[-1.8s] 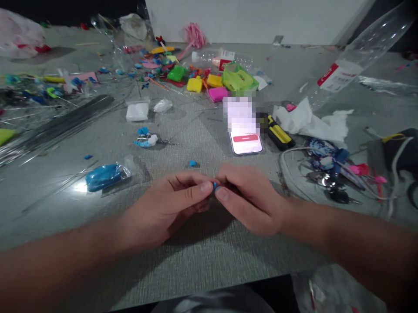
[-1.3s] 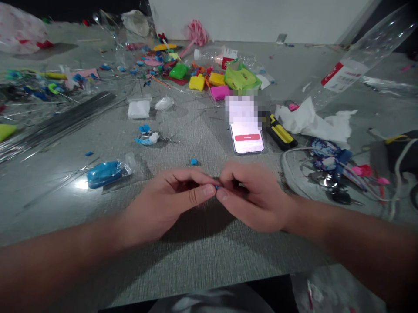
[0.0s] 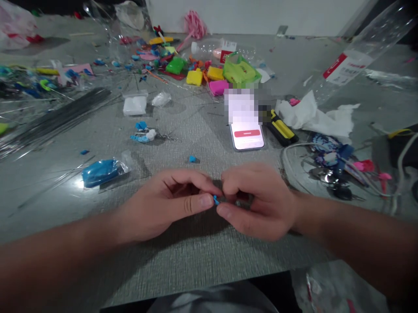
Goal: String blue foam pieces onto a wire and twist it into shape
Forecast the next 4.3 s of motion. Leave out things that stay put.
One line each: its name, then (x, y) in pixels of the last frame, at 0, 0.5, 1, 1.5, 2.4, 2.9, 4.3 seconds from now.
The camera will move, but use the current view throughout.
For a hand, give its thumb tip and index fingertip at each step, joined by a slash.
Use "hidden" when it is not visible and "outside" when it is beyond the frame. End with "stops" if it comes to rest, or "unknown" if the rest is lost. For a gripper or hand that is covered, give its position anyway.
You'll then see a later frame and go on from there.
small blue foam lump: (193, 159) (193, 159) (193, 159) (193, 159) (193, 159) (193, 159) (202, 170)
tiny shaped blue foam piece: (216, 200) (216, 202) (217, 207) (215, 206) (210, 196) (208, 193) hidden
left hand: (214, 201)/(221, 199) (216, 203)/(224, 200) (216, 215)/(236, 209) (214, 211)/(239, 207) (211, 201)/(226, 201) (208, 204)/(215, 199) (204, 177)/(208, 166)
right hand: (219, 211)/(245, 209) (217, 212)/(244, 211) (216, 220)/(239, 213) (214, 222)/(237, 213) (215, 212)/(240, 209) (220, 204)/(241, 204) (211, 176)/(210, 176)

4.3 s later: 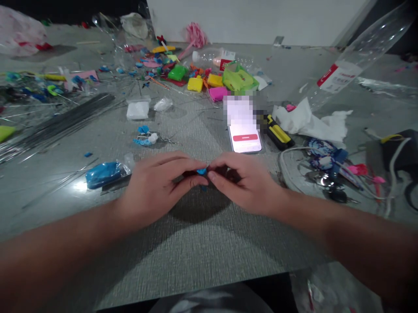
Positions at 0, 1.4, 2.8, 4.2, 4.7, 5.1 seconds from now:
small blue foam lump: (202, 172) (199, 167) hidden (194, 166) stops
left hand: (204, 179)/(207, 168) (195, 169)/(203, 158) (198, 175)/(202, 171) (195, 170)/(204, 161) (209, 173)/(206, 185) (209, 181)/(206, 192)
right hand: (211, 178)/(210, 179) (211, 170)/(206, 170) (217, 170)/(208, 165) (209, 174)/(211, 178) (211, 181)/(205, 175) (213, 190)/(200, 184)

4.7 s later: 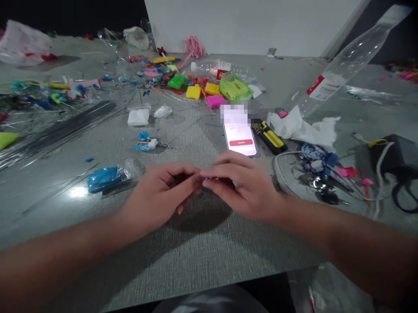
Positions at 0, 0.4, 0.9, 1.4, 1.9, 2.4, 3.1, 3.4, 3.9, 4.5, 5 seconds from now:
small blue foam lump: (192, 169) (191, 169) (192, 169) (192, 170) (190, 160) (200, 178) hidden hidden hidden (184, 164) (184, 164)
left hand: (207, 177)/(204, 188) (206, 185)/(204, 195) (199, 171)/(199, 179) (189, 173)/(193, 164) (192, 165)/(192, 158) (203, 186)/(206, 174) (205, 183)/(205, 181) (185, 153)/(186, 151) (183, 165)/(188, 163) (211, 210)/(209, 218) (205, 205)/(205, 211)
right hand: (208, 184)/(202, 179) (210, 192)/(198, 187) (216, 175)/(208, 174) (221, 161)/(214, 156) (225, 152)/(219, 149) (210, 184)/(204, 177) (217, 185)/(216, 190) (225, 162)/(226, 173) (247, 129)/(242, 128) (205, 210)/(205, 207) (205, 222)/(196, 211)

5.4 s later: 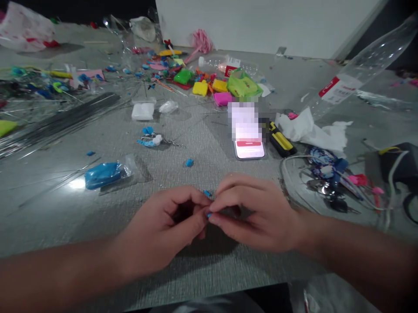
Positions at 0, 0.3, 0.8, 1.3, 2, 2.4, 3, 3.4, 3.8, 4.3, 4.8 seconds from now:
tiny shaped blue foam piece: (208, 194) (208, 194) (208, 194) (208, 194) (209, 189) (209, 187) (218, 203) (219, 202) (221, 206) (222, 211) (222, 218)
left hand: (210, 212)/(211, 219) (210, 215)/(213, 223) (205, 213)/(211, 212) (200, 194)/(206, 186) (202, 193)/(208, 194) (206, 188)/(210, 190) (216, 202)/(220, 201) (217, 202)/(220, 201) (218, 209)/(219, 209) (218, 212)/(222, 211) (220, 217)/(228, 221)
right hand: (216, 218)/(215, 217) (215, 223)/(243, 226) (213, 221)/(246, 218) (220, 193)/(220, 195) (221, 190)/(220, 190) (231, 189)/(231, 197) (223, 212)/(237, 226) (222, 210)/(238, 225) (228, 224)/(260, 232) (225, 224)/(260, 236) (222, 231)/(256, 239)

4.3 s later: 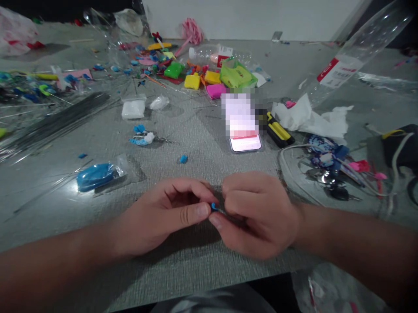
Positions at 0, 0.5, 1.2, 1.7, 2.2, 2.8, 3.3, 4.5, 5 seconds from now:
small blue foam lump: (183, 159) (183, 159) (183, 159) (183, 159) (183, 159) (186, 163) (194, 162) (194, 166) (198, 169)
tiny shaped blue foam piece: (214, 206) (213, 214) (211, 214) (212, 214) (206, 200) (202, 189) stops
left hand: (210, 207)/(215, 206) (212, 213)/(220, 216) (210, 210)/(216, 219) (208, 212)/(220, 220) (201, 203)/(211, 206) (186, 170)/(191, 160) (186, 167)/(194, 159) (194, 173)/(196, 167) (192, 174)/(200, 163)
right hand: (217, 219)/(253, 230) (214, 226)/(250, 233) (214, 223)/(242, 235) (215, 226)/(246, 237) (217, 219)/(252, 226) (216, 193)/(243, 204) (213, 175)/(217, 182) (213, 170)/(217, 180) (209, 173)/(203, 173)

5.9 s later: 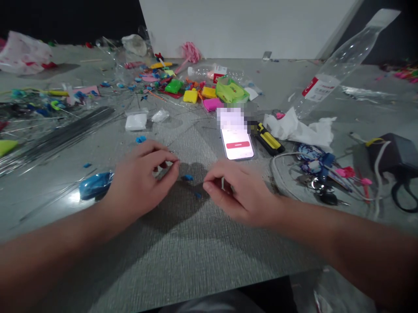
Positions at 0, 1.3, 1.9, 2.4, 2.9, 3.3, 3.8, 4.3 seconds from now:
small blue foam lump: (188, 178) (193, 173) (200, 174) (194, 172) (191, 169) (189, 173) hidden hidden
left hand: (179, 164)/(179, 165) (190, 178)/(190, 175) (200, 176)/(198, 178) (197, 175)/(194, 172) (194, 172)/(194, 169) (191, 176)/(196, 167) (193, 172)/(197, 177) (202, 187)/(201, 196)
right hand: (208, 188)/(207, 188) (205, 177)/(208, 182) (204, 180)/(198, 177) (213, 167)/(209, 169) (210, 174)/(204, 174) (212, 176)/(215, 185) (212, 182)/(205, 183) (206, 188)/(210, 191)

